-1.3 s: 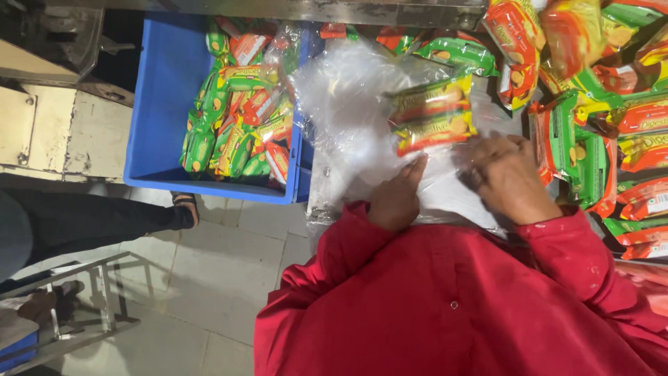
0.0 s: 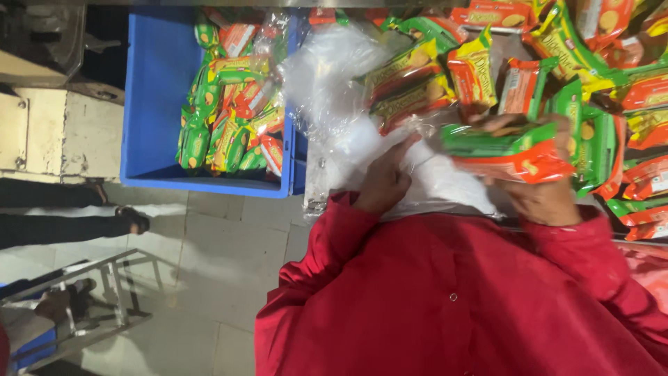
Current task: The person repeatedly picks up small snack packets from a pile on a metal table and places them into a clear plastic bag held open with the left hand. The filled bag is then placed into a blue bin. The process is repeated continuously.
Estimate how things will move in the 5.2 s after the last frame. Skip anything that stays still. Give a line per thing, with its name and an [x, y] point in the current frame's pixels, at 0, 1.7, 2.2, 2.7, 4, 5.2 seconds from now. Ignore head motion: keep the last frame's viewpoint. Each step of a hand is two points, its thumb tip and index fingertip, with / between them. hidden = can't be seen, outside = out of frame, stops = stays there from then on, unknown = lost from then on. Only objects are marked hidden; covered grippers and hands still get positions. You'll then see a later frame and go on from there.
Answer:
clear plastic bag: hidden [358, 100] [372, 121] [369, 122] [375, 126] [392, 131]
Digestive biscuit packet: [430, 31] [430, 31] [430, 31] [409, 26] [443, 170] [381, 121]
Digestive biscuit packet: [473, 73] [473, 73] [473, 73] [473, 73] [473, 73] [489, 91]
left hand: [403, 174]/[413, 138] [400, 143]/[399, 111] [413, 187]/[407, 167] [418, 158]/[414, 160] [414, 163]/[417, 164] [400, 175]/[411, 142]

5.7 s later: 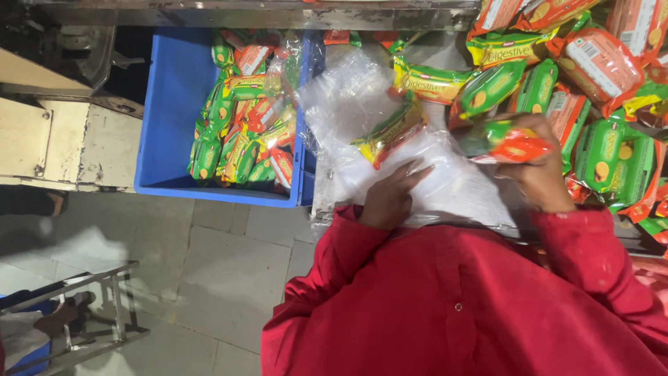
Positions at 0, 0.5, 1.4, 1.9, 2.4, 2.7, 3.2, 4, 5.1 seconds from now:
clear plastic bag: [402, 148] [383, 150] [384, 137] [387, 139] [392, 135] [389, 131] [394, 131] hidden hidden
Digestive biscuit packet: [390, 134] [373, 135] [358, 119] [370, 119] [371, 112] [373, 109] [374, 109] hidden hidden
Digestive biscuit packet: [503, 143] [415, 175] [386, 135] [393, 140] [395, 129] [398, 125] [395, 126] hidden hidden
Digestive biscuit packet: [430, 80] [430, 80] [430, 80] [426, 63] [579, 21] [445, 161] [426, 144] hidden hidden
Digestive biscuit packet: hidden hidden hidden hidden hidden hidden [462, 84] [462, 84] [427, 75]
left hand: [404, 193]/[430, 157] [407, 195]/[408, 150] [398, 192]/[407, 155] [394, 205]/[408, 159] [402, 184]/[415, 149] [413, 180]/[422, 135] [426, 196]/[427, 191] [419, 175]/[408, 168] [413, 184]/[409, 178]
right hand: [490, 168]/[498, 128] [428, 197]/[415, 179] [428, 170]/[418, 159] [423, 99]/[415, 64] [541, 49]/[578, 28] [442, 183]/[448, 168] [420, 194]/[424, 170] [654, 80]/[667, 55] [416, 120]/[437, 93]

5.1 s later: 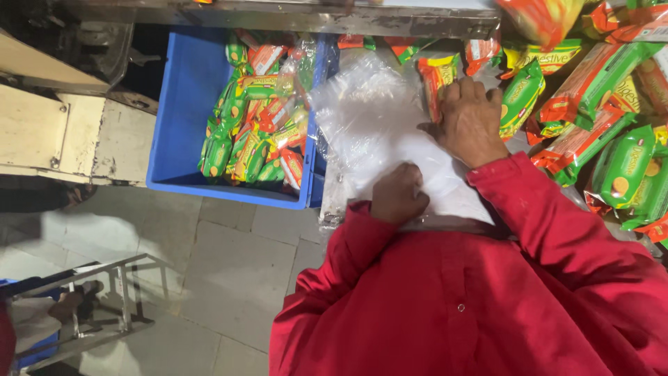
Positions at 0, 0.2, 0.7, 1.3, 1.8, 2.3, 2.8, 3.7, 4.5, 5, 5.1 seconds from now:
clear plastic bag: [386, 136] [387, 138] [386, 138] [387, 141] [394, 142] [409, 144] [418, 148] [451, 134] [447, 131] [431, 130] [428, 132]
Digestive biscuit packet: [439, 81] [436, 94] [493, 154] [443, 195] [414, 145] [413, 132] [418, 127] [450, 102] [443, 100] [422, 94] [421, 103]
Digestive biscuit packet: hidden [477, 82] [477, 82] [477, 82] [477, 82] [459, 84] [478, 180] [452, 139] [448, 133] [432, 122] [430, 130]
Digestive biscuit packet: hidden hidden hidden hidden hidden hidden [545, 115] [536, 101] [461, 160] [439, 149] [438, 155]
left hand: [421, 189]/[417, 183] [419, 200]/[415, 198] [420, 198]/[423, 178] [397, 199]/[405, 165] [422, 199]/[437, 161] [407, 193]/[420, 154] [416, 195]/[423, 149] [428, 201]/[447, 163] [431, 195]/[449, 154] [425, 186]/[445, 172] [437, 204]/[451, 199]
right hand: [427, 125]/[448, 99] [437, 118]/[449, 101] [483, 186]/[502, 144] [438, 211]/[445, 190] [427, 177]/[419, 166] [466, 103]/[451, 81] [473, 186]/[491, 176] [519, 154]/[505, 134] [458, 199]/[444, 187] [446, 179]/[468, 167] [443, 187]/[459, 171]

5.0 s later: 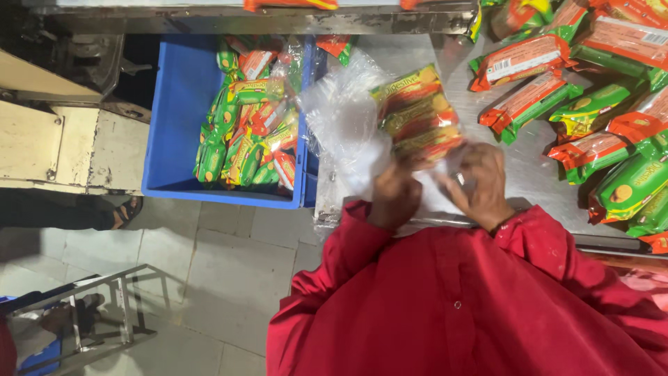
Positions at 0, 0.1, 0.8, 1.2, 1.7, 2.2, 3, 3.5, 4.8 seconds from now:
clear plastic bag: hidden hidden [378, 139] [384, 138] [401, 146] [406, 148] [383, 143] [387, 143] [381, 136]
Digestive biscuit packet: hidden hidden [481, 52] [481, 52] [454, 55] [442, 95] [438, 183] [458, 164] [377, 136]
left hand: [416, 181]/[435, 166] [429, 198]/[443, 192] [424, 182]/[416, 174] [426, 186]/[410, 180] [439, 196]/[435, 191] [436, 195]/[434, 184] [411, 172]/[417, 163] [400, 169]/[408, 154] [405, 186]/[407, 154]

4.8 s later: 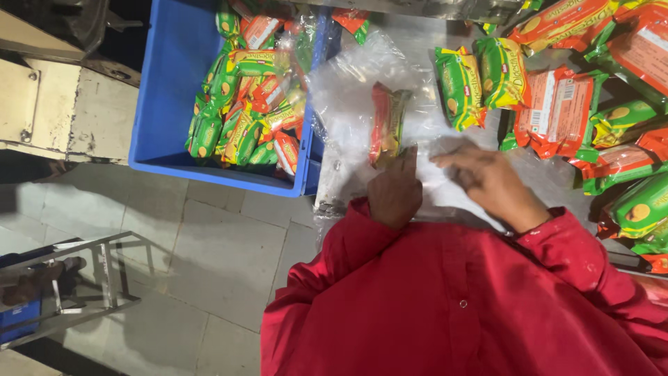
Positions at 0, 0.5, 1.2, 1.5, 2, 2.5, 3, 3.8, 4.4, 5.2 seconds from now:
clear plastic bag: [391, 125] [403, 128] [422, 120] [425, 118] [419, 110] [405, 105] [421, 108] [421, 122] [428, 123] [401, 112]
Digestive biscuit packet: [388, 125] [405, 123] [429, 102] [422, 94] [403, 82] [390, 77] [415, 81] [413, 95] [410, 101] [384, 88]
Digestive biscuit packet: [459, 89] [467, 132] [455, 136] [435, 126] [428, 104] [410, 100] [428, 110] [421, 126] [434, 118] [400, 107]
Digestive biscuit packet: hidden hidden hidden hidden hidden hidden hidden [538, 103] [461, 151] [422, 131]
left hand: [410, 180]/[416, 146] [413, 194]/[436, 146] [428, 192]/[448, 150] [430, 181]/[456, 162] [450, 186]/[473, 174] [431, 183]/[446, 173] [415, 169]/[435, 139] [401, 181]/[419, 173] [425, 194]/[443, 147] [411, 176]/[425, 173]
right hand: [458, 171]/[439, 156] [477, 162]/[475, 110] [443, 178]/[434, 168] [434, 177]/[425, 169] [418, 163]/[413, 148] [406, 148]/[404, 132] [460, 173]/[448, 154] [524, 136]/[549, 103] [450, 189]/[443, 182] [424, 176]/[444, 149]

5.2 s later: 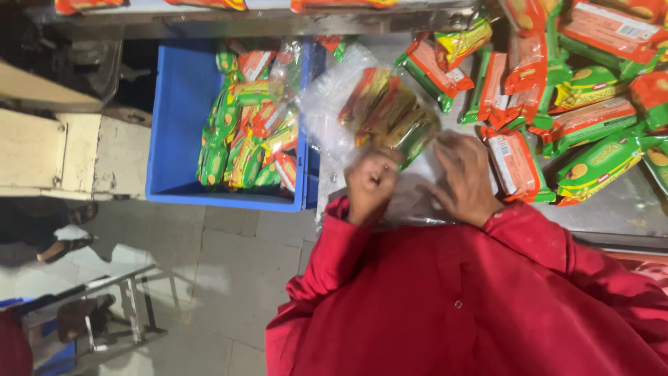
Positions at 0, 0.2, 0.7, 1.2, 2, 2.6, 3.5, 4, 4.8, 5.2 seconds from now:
clear plastic bag: [388, 120] [411, 165] hidden hidden hidden hidden hidden hidden hidden hidden
Digestive biscuit packet: [365, 99] [377, 156] hidden hidden hidden hidden hidden hidden hidden hidden
Digestive biscuit packet: [387, 116] [408, 163] hidden hidden hidden hidden hidden hidden hidden hidden
Digestive biscuit packet: [411, 136] [440, 174] hidden hidden hidden hidden hidden hidden hidden hidden
clear plastic bag: hidden hidden [380, 132] [381, 132] [381, 127] [378, 132] [395, 149] [391, 151] [399, 135] [398, 134]
Digestive biscuit packet: [433, 73] [433, 73] [433, 73] [433, 73] [425, 79] [447, 117] [413, 150] [393, 152] [399, 124] [397, 118]
Digestive biscuit packet: hidden hidden hidden hidden hidden hidden hidden [386, 98] [497, 124] [496, 93]
left hand: [406, 180]/[419, 175] [451, 242]/[455, 241] [422, 180]/[413, 170] [402, 166]/[406, 163] [424, 164]/[410, 172] [413, 182]/[403, 181] [431, 204]/[447, 164] [415, 196]/[418, 159] [404, 172]/[415, 136] [403, 184]/[420, 150]

